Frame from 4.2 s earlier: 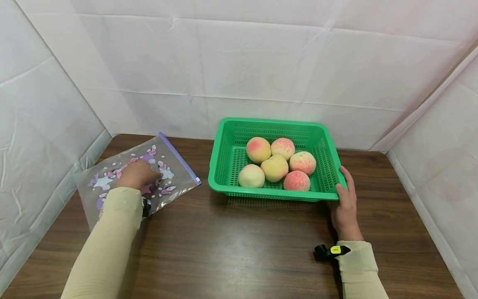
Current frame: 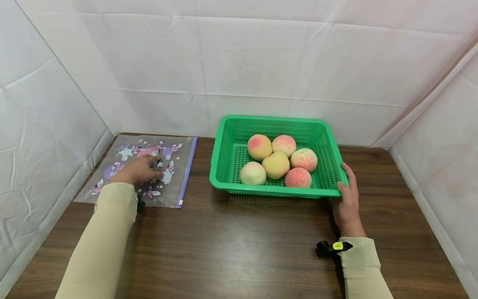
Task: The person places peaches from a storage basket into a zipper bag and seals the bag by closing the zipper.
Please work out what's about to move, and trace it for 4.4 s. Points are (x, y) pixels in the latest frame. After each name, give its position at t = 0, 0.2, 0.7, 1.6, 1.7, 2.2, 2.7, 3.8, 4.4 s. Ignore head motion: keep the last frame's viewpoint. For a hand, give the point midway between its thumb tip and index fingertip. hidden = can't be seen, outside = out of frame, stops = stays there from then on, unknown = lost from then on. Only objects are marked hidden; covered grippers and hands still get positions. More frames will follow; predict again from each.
left hand: (162, 165) (163, 166) (170, 160) (184, 166) (185, 167) (187, 170) (186, 170) (179, 167) (177, 163)

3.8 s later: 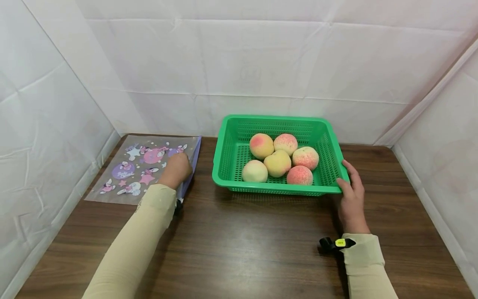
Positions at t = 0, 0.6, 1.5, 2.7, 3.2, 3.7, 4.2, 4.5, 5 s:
left hand: (183, 166) (182, 162) (179, 166) (177, 164) (175, 162) (175, 162) (175, 161) (178, 161) (182, 158)
right hand: (332, 167) (336, 165) (320, 159) (285, 158) (273, 156) (262, 156) (250, 155) (243, 155) (233, 157)

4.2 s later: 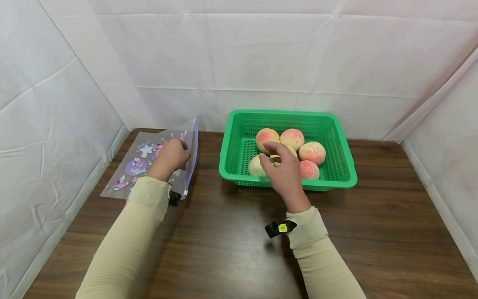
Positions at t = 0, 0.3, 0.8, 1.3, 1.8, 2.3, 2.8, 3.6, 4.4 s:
clear zipper bag with purple cartoon print: (155, 161) (157, 162) (160, 162) (162, 163) (166, 163) (170, 165) (173, 166) (181, 167) (186, 168)
left hand: (183, 156) (185, 156) (189, 153) (191, 153) (194, 153) (196, 153) (199, 154) (206, 155) (206, 153)
right hand: (256, 150) (249, 149) (240, 151) (231, 154) (228, 155) (224, 156) (218, 158) (213, 157) (210, 154)

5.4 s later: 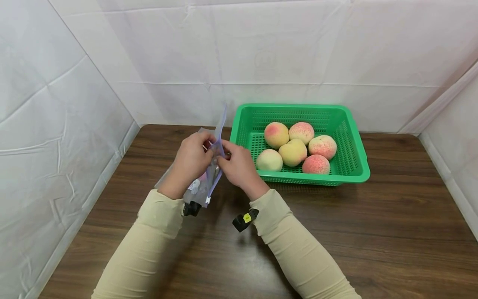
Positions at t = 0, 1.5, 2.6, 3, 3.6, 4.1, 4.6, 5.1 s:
clear zipper bag with purple cartoon print: (199, 164) (184, 151) (194, 155) (196, 152) (197, 150) stops
left hand: (210, 147) (150, 127) (179, 131) (184, 130) (186, 128) (185, 128) (186, 127) (191, 128)
right hand: (214, 148) (230, 145) (223, 143) (226, 142) (236, 143) (247, 145) (252, 153) (254, 158)

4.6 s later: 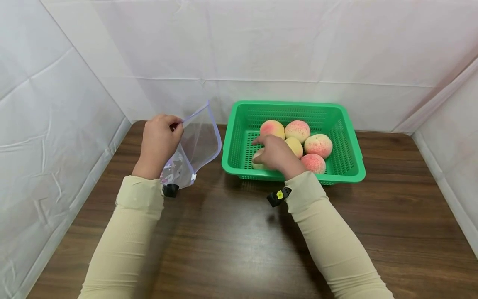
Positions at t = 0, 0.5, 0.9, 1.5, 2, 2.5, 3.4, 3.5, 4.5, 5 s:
clear zipper bag with purple cartoon print: (190, 148) (193, 149) (196, 149) (197, 150) (197, 151) (197, 152) (199, 153) (199, 153) (198, 155) (196, 150)
pale cream peach: (263, 159) (263, 159) (263, 160) (262, 158) (258, 148) (252, 135) (230, 136) (229, 136) (216, 142) (180, 155)
right hand: (248, 152) (249, 157) (252, 156) (252, 154) (250, 146) (243, 136) (223, 138) (221, 138) (213, 145) (217, 143)

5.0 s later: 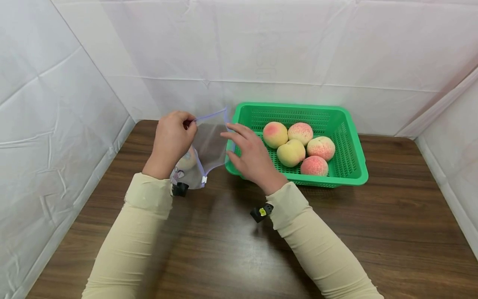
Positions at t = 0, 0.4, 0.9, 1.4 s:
left hand: (192, 124) (186, 117) (186, 114) (190, 117)
right hand: (221, 143) (231, 143) (257, 136) (266, 135)

